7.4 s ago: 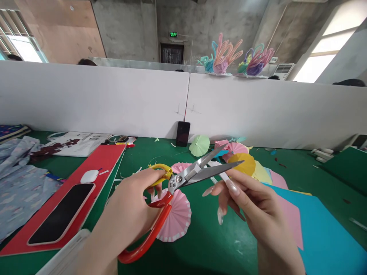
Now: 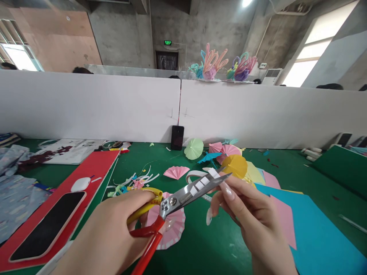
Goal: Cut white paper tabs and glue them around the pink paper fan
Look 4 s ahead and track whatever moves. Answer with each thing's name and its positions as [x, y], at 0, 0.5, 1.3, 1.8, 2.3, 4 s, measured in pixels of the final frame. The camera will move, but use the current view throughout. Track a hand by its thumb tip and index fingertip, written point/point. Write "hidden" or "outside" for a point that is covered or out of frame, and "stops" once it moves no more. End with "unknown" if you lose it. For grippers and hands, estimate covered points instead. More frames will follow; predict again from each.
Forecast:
scissors with red and yellow handles: [169, 205] [168, 204] [169, 204] [166, 206] [166, 199] [162, 190]
white paper strip: [215, 175] [212, 177] [217, 182] [221, 184] [224, 176] [214, 170]
left hand: [159, 216]/[149, 227] [157, 217]/[148, 227] [160, 219]/[147, 227] [158, 219]/[147, 227] [159, 219]/[156, 210] [155, 201]/[157, 179]
right hand: [223, 186]/[211, 179] [219, 190]/[208, 180] [228, 191]/[216, 177] [227, 190]/[217, 179] [231, 183]/[224, 171] [218, 181]/[209, 161]

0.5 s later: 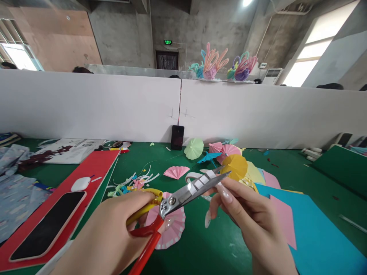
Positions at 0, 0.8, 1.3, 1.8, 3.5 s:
scissors with red and yellow handles: [168, 204] [169, 204] [166, 206] [166, 198] [162, 190]
white paper strip: [213, 176] [218, 182] [221, 184] [224, 176] [214, 170]
left hand: [157, 217]/[148, 227] [160, 219]/[147, 226] [158, 218]/[147, 226] [159, 219]/[156, 210] [155, 200]/[157, 179]
right hand: [220, 190]/[209, 180] [229, 191]/[217, 177] [228, 190]/[217, 178] [231, 183]/[224, 171] [218, 181]/[209, 161]

